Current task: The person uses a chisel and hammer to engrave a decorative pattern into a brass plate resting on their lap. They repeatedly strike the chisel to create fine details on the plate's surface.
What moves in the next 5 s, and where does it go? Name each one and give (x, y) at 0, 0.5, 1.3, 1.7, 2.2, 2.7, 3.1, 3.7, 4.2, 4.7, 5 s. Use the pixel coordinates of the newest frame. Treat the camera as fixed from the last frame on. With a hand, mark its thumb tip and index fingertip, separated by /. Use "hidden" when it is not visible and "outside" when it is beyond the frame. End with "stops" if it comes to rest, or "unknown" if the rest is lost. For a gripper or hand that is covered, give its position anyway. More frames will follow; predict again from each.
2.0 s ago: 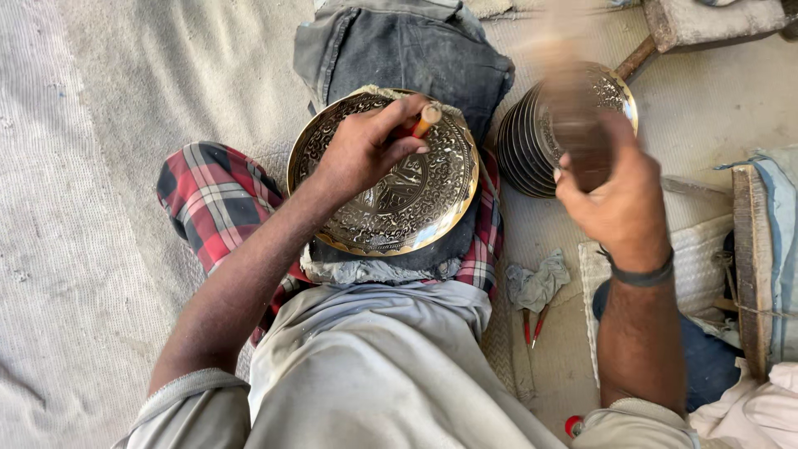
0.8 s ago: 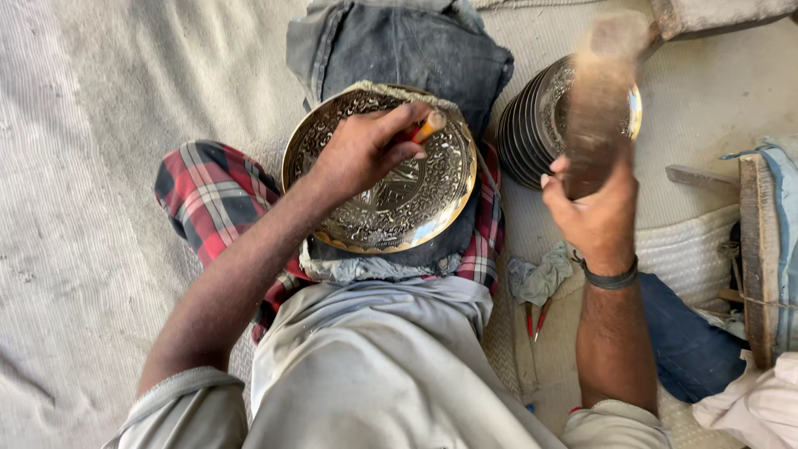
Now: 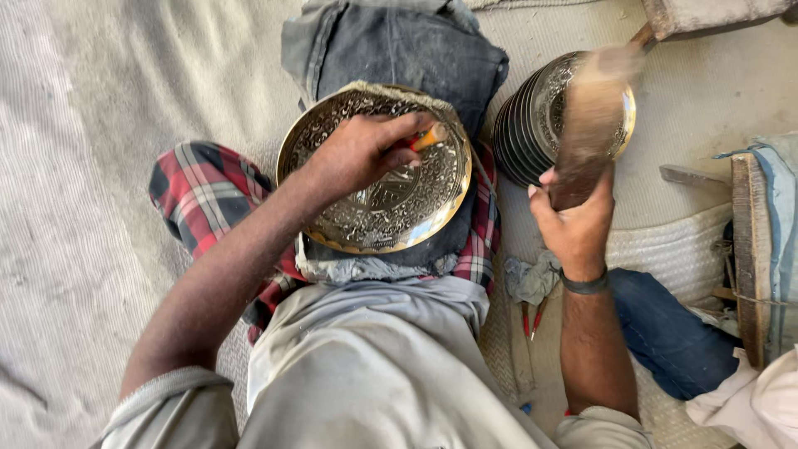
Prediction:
orange and red handled chisel: (424, 140) (429, 140) (435, 142) (437, 144) (438, 141) (436, 149) (435, 147) (431, 149) (316, 27) (368, 101) (416, 115)
wooden mallet stick: (589, 140) (496, 169) (566, 170) (563, 178) (562, 173) (514, 179) (501, 180) (558, 188) (475, 152) (515, 120) (528, 167)
large engraved brass plate: (374, 171) (374, 171) (374, 171) (374, 171) (374, 171) (374, 171) (374, 171) (374, 171) (369, 170) (385, 159) (380, 164)
left hand: (423, 163)/(432, 121) (416, 166)/(433, 128) (425, 160)/(455, 124) (425, 157)/(456, 124) (427, 166)/(453, 130) (426, 168)/(453, 132) (422, 168)/(453, 134) (419, 172)/(446, 135) (324, 41)/outside (380, 135)/(365, 85) (411, 136)/(429, 89)
right hand: (531, 191)/(560, 154) (516, 213)/(541, 177) (514, 210)/(539, 180) (514, 213)/(535, 186) (510, 218)/(539, 184) (514, 217)/(541, 185) (505, 226)/(532, 195) (503, 219)/(536, 190) (450, 204)/(480, 161) (472, 181)/(498, 139) (489, 211)/(519, 182)

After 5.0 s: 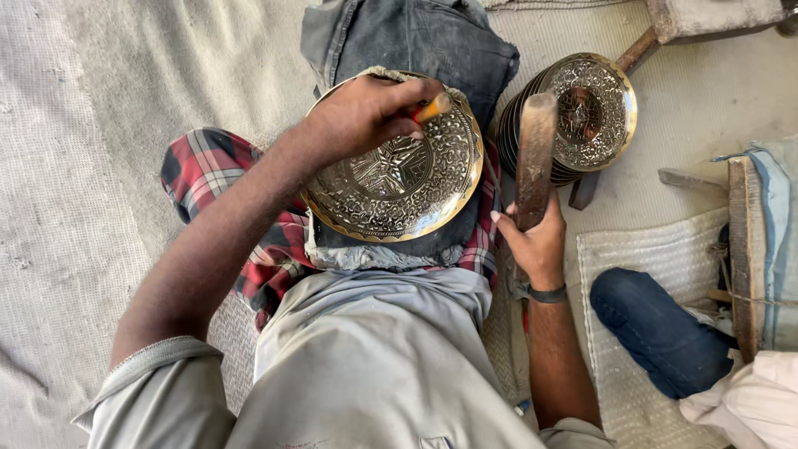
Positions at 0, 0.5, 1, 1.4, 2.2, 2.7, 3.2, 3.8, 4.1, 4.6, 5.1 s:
orange and red handled chisel: (428, 111) (441, 116) (439, 118) (439, 118) (440, 116) (439, 104) (444, 119) (437, 117) (434, 120) stops
wooden mallet stick: (534, 168) (544, 142) (579, 142) (582, 140) (521, 152) (549, 150) (555, 132) (524, 139) (527, 137) (537, 131) (617, 113)
left hand: (421, 132)/(441, 86) (431, 139)/(455, 98) (431, 134)/(453, 99) (430, 137)/(458, 100) (428, 139)/(459, 105) (438, 132)/(446, 84) (435, 143)/(455, 97) (433, 143)/(442, 94) (432, 140)/(445, 97) (431, 141)/(448, 92) (428, 146)/(442, 96)
right hand: (494, 211)/(525, 183) (529, 180)/(557, 144) (524, 187)/(555, 162) (527, 189)/(557, 164) (524, 198)/(556, 158) (505, 199)/(533, 164) (538, 179)/(562, 136) (556, 182)/(570, 130) (559, 172)/(564, 130) (558, 179)/(580, 135) (555, 163)/(590, 138)

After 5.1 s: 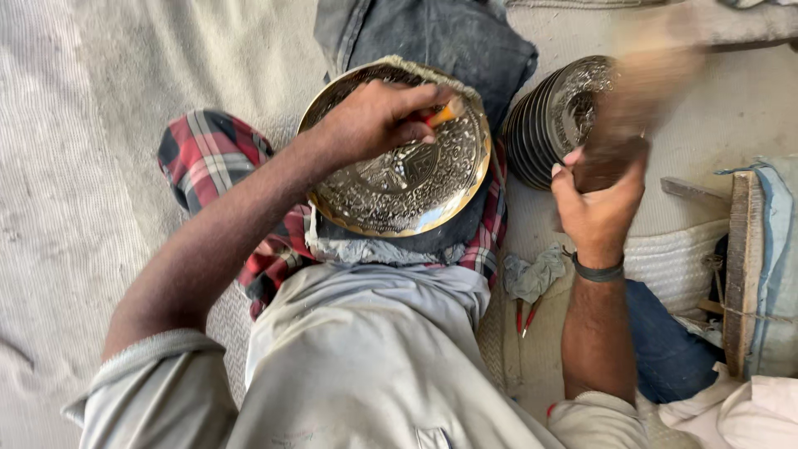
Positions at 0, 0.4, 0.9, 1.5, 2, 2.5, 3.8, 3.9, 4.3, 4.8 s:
orange and red handled chisel: (440, 116) (434, 121) (436, 114) (459, 106) (466, 127) (464, 133) (453, 127) (454, 128) (452, 128) (450, 115)
wooden mallet stick: (626, 115) (571, 125) (551, 130) (539, 150) (585, 178) (529, 180) (582, 166) (518, 164) (513, 166) (532, 168)
left hand: (436, 139)/(453, 89) (434, 141)/(453, 92) (436, 136)/(450, 90) (451, 126)/(474, 92) (452, 140)/(493, 113) (443, 145)/(483, 123) (430, 144)/(473, 112) (432, 146)/(475, 113) (431, 146)/(468, 116) (445, 135)/(471, 97)
right hand: (561, 163)/(598, 138) (556, 169)/(592, 124) (535, 184)/(568, 137) (504, 199)/(536, 165) (524, 201)/(542, 191) (510, 210)/(534, 186) (518, 196)/(544, 179) (512, 204)/(533, 174) (516, 207)/(540, 174) (508, 211)/(529, 184)

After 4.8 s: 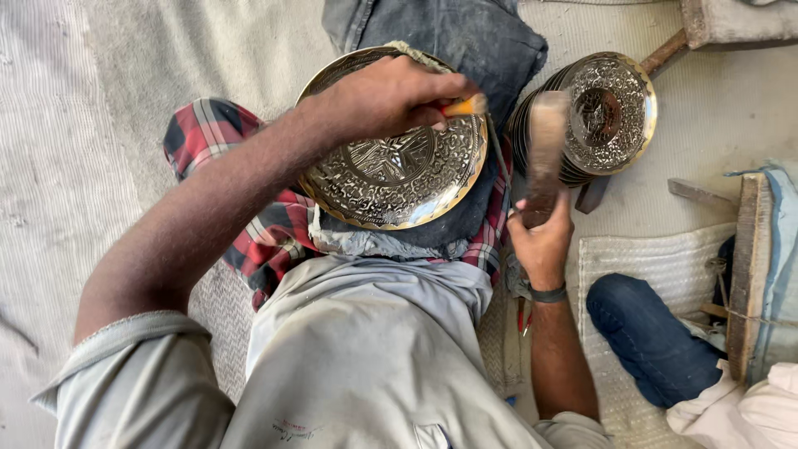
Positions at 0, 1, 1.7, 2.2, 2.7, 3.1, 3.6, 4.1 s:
orange and red handled chisel: (461, 107) (467, 113) (451, 103) (470, 112) (472, 118) (469, 127) (466, 131) (461, 126)
wooden mallet stick: (544, 165) (539, 150) (611, 107) (571, 169) (605, 166) (585, 170) (522, 170) (547, 168)
left hand: (456, 127)/(485, 89) (452, 132)/(481, 96) (449, 126)/(463, 89) (458, 133)/(489, 91) (454, 136)/(486, 103) (445, 140)/(488, 113) (446, 148)/(490, 122) (440, 140)/(479, 116)
right hand: (517, 208)/(540, 182) (545, 188)/(573, 150) (568, 159)/(602, 126) (529, 204)/(560, 179) (537, 196)/(578, 173) (524, 201)/(552, 186) (521, 208)/(545, 180) (518, 204)/(541, 185)

